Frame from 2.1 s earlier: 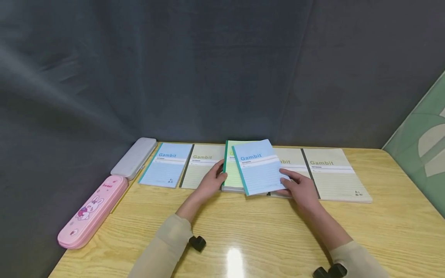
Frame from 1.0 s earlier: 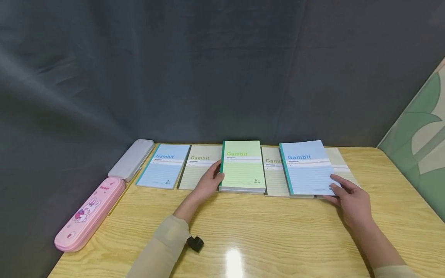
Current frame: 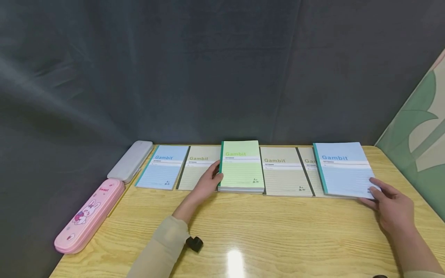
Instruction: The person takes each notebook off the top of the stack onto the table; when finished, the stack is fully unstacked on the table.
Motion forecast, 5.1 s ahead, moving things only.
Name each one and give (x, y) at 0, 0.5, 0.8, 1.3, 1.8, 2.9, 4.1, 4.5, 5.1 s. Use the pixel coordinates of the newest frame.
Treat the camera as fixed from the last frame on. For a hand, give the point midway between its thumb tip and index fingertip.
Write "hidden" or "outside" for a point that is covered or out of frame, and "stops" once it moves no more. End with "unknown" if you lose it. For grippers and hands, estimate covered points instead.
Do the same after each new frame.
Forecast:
blue Gambit notebook: (346, 168) (350, 170) (353, 170) (358, 168) (366, 168) (374, 169) hidden (374, 171) (374, 171)
right hand: (372, 181) (381, 181) (384, 181) (394, 179) (403, 179) (415, 180) unknown

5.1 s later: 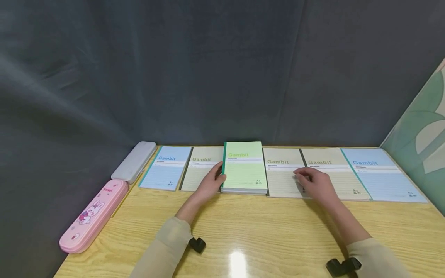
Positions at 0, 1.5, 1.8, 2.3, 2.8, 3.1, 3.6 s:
green Gambit notebook: (244, 165) (248, 165) (251, 168) (271, 177) (291, 183) (303, 190) (328, 199)
right hand: (300, 174) (271, 176) (278, 177) (298, 186) (319, 194) (332, 198) (359, 212)

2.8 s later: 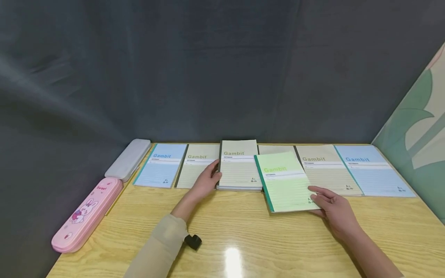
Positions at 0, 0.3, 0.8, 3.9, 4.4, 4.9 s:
green Gambit notebook: (286, 180) (298, 187) (322, 195) hidden (415, 238) (415, 238)
right hand: (313, 190) (325, 194) (352, 207) unknown

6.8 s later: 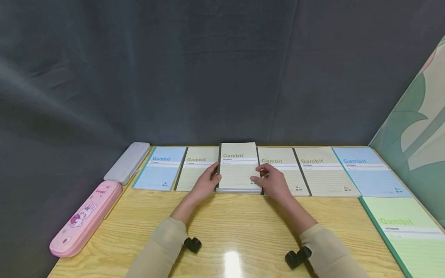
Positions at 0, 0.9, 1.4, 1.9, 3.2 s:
beige Gambit notebook: (238, 166) (243, 168) (252, 174) (258, 181) (284, 201)
right hand: (259, 175) (268, 176) (274, 183) (281, 192) (308, 215)

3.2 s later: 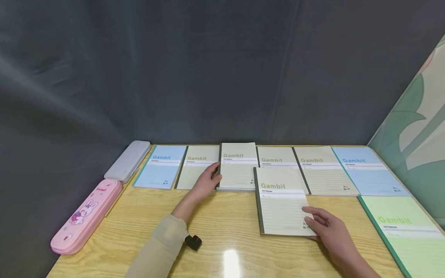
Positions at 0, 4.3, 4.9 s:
beige Gambit notebook: (284, 199) hidden (354, 236)

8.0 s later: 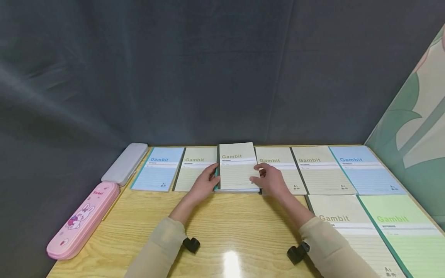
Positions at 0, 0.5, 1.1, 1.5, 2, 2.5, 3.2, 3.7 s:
beige Gambit notebook: (238, 165) (243, 170) (252, 181) (259, 189) (271, 203) (281, 216) (293, 229) (295, 234)
right hand: (258, 173) (264, 177) (274, 190) (281, 200) (294, 215) (307, 229) (319, 248) (321, 255)

